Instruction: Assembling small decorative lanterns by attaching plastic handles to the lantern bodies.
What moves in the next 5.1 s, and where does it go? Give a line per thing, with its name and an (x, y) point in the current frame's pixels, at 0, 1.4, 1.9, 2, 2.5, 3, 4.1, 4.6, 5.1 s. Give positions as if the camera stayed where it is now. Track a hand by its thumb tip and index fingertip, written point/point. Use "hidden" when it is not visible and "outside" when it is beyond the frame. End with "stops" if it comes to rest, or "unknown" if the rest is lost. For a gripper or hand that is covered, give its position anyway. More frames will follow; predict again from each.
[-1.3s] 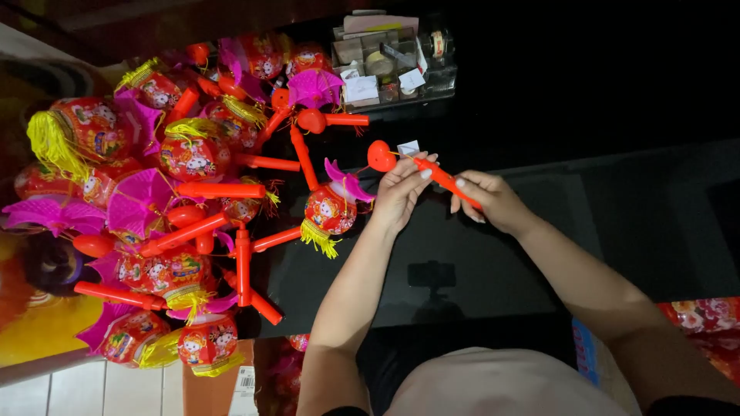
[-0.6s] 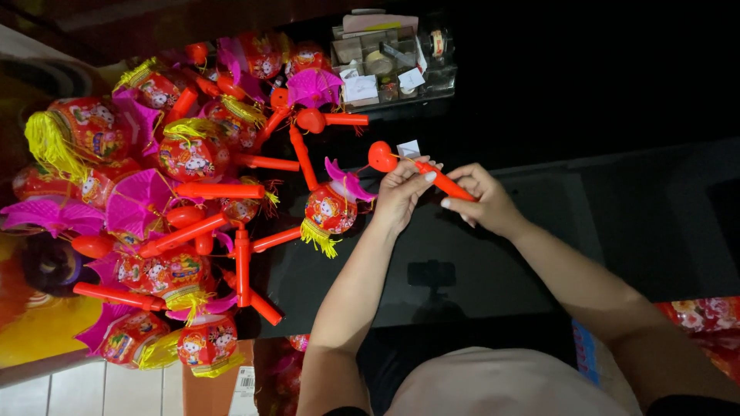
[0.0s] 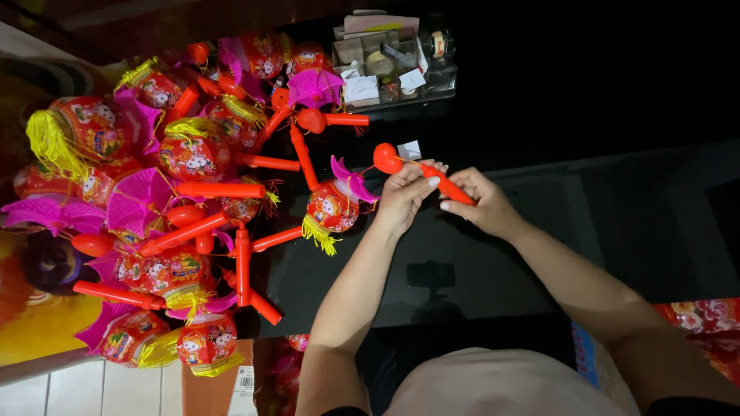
red lantern with magenta canopy and yellow tassel: (333, 206) (334, 203) (336, 202) (336, 202) (336, 202) (336, 202) (339, 202) (479, 146) (454, 230)
red plastic tube handle: (450, 187) (455, 199) (451, 187) (451, 187) (452, 188) (452, 187) (455, 186) (532, 189) (508, 158)
left hand: (439, 180)/(433, 163) (441, 182)/(441, 164) (442, 179)/(439, 164) (443, 181)/(439, 167) (444, 182)/(438, 170) (445, 183)/(439, 171) (449, 192)/(445, 172) (430, 172)/(451, 168) (410, 206)/(481, 205)
right hand: (443, 207)/(447, 183) (457, 187)/(441, 190) (447, 192)/(441, 193) (448, 192)/(443, 198) (447, 192)/(445, 203) (446, 192)/(448, 207) (452, 194)/(451, 200) (528, 208)/(521, 210) (516, 139)/(492, 154)

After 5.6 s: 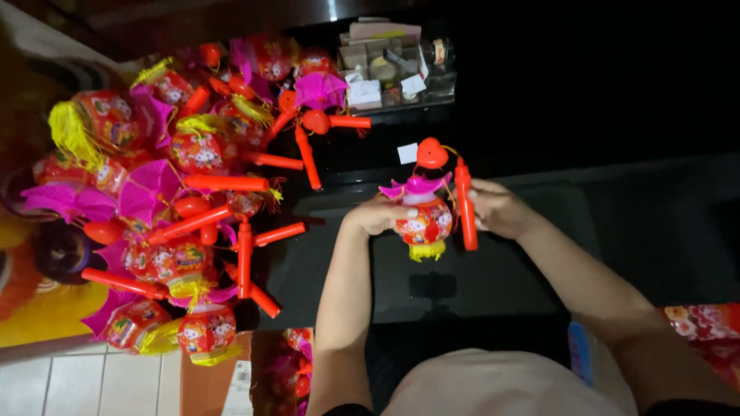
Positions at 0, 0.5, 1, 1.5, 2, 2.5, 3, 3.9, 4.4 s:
red lantern with magenta canopy and yellow tassel: (423, 218) (421, 219) (429, 212) (418, 235) (421, 242) (425, 230) (419, 238) (361, 234) (348, 200)
red plastic tube handle: (466, 208) (466, 207) (462, 202) (461, 219) (462, 228) (461, 216) (471, 231) (451, 201) (465, 195)
left hand: (421, 211)/(431, 197) (422, 206)/(431, 199) (437, 213)/(438, 188) (428, 259)/(418, 225) (434, 261)/(420, 214) (419, 247)/(434, 248) (394, 240)/(414, 207) (377, 234)/(336, 216) (455, 176)/(453, 162)
right hand: (469, 194)/(454, 192) (467, 191)/(450, 190) (464, 197)/(453, 183) (459, 229)/(456, 220) (458, 230)/(454, 214) (474, 231)/(454, 236) (478, 218)/(459, 210) (448, 181)/(436, 195) (460, 180)/(448, 186)

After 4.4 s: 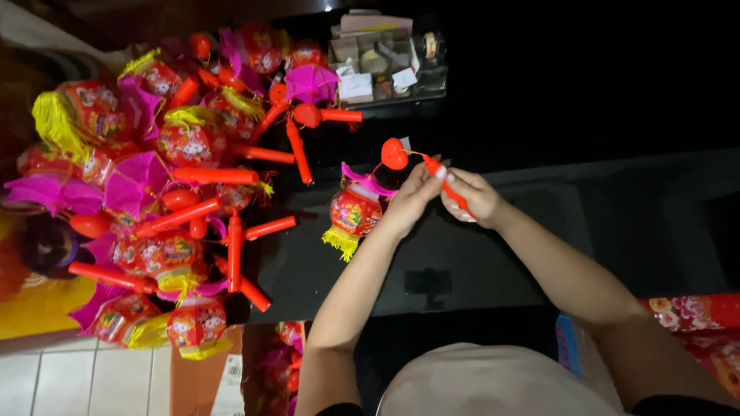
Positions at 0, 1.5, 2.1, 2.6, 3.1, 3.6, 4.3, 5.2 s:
red plastic tube handle: (452, 191) (442, 188) (440, 184) (438, 173) (436, 167) stops
left hand: (441, 172)/(440, 158) (422, 170)/(434, 156) (421, 174)/(426, 157) (417, 169)/(418, 154) (409, 162)/(409, 148) (406, 157)/(407, 147) stops
right hand: (448, 176)/(436, 182) (443, 185)/(427, 178) (447, 179)/(437, 199) (440, 183)/(440, 168) (446, 177)/(451, 165) (446, 176)/(454, 174) (448, 176)/(451, 178) (445, 175)/(453, 164)

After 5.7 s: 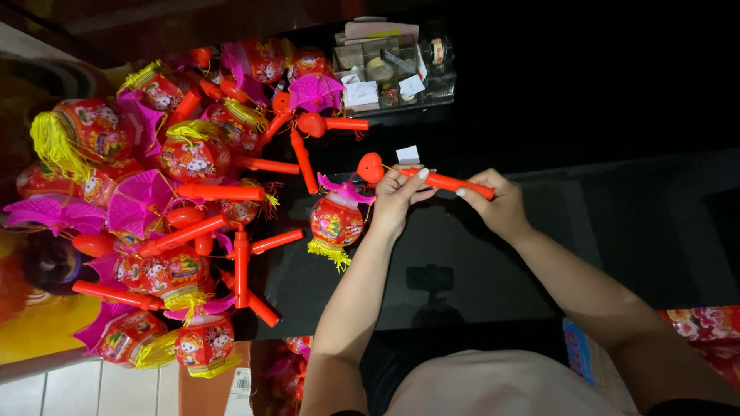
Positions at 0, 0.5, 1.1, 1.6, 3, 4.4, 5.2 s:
red plastic tube handle: (452, 184) (453, 185) (441, 208) (476, 227) (470, 190) (448, 188) (460, 188)
small blue and white battery: hidden hidden hidden (424, 213) (458, 158) (471, 158) (471, 158)
left hand: (424, 170)/(422, 165) (426, 172)/(422, 167) (406, 167)/(417, 172) (404, 168)/(413, 170) (422, 176)/(422, 158) (411, 170)/(412, 161) (425, 175)/(421, 165)
right hand: (459, 189)/(467, 185) (459, 192)/(463, 186) (440, 215)/(438, 209) (462, 228)/(461, 218) (460, 176)/(455, 176) (454, 200)/(462, 189) (465, 190)/(472, 184)

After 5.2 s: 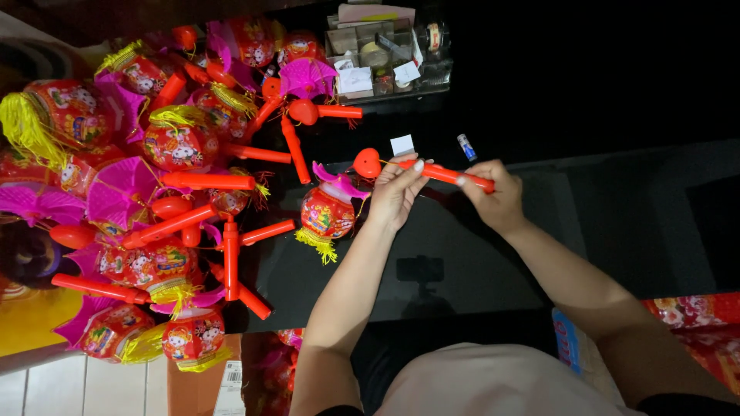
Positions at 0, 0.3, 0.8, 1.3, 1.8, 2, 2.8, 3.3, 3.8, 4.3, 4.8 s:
left hand: (421, 164)/(417, 154) (414, 159)/(412, 156) (416, 158)/(416, 151) (420, 162)/(418, 151) (418, 162)/(411, 149) (419, 164)/(413, 151) (411, 158)/(410, 156) (406, 155)/(405, 161) (412, 159)/(411, 146) stops
right hand: (461, 179)/(469, 174) (452, 185)/(459, 180) (451, 186)/(459, 173) (455, 184)/(463, 171) (455, 181)/(462, 167) (457, 181)/(466, 179) (447, 187)/(456, 178) (449, 193)/(458, 188) (451, 193)/(466, 198) stops

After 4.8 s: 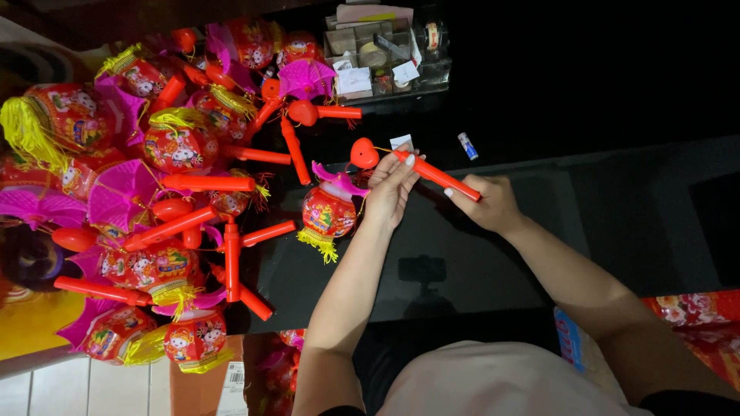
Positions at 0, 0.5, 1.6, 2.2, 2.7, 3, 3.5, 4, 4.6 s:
left hand: (411, 159)/(408, 145) (412, 159)/(410, 145) (417, 162)/(413, 149) (417, 161)/(412, 150) (416, 161)/(411, 150) (417, 161)/(412, 150) (421, 165)/(415, 152) (423, 167)/(417, 153) (426, 169)/(418, 154)
right hand: (449, 191)/(463, 200) (452, 184)/(459, 177) (459, 180)/(467, 187) (456, 181)/(461, 185) (454, 183)/(460, 181) (450, 185)/(456, 174) (445, 191)/(451, 175) stops

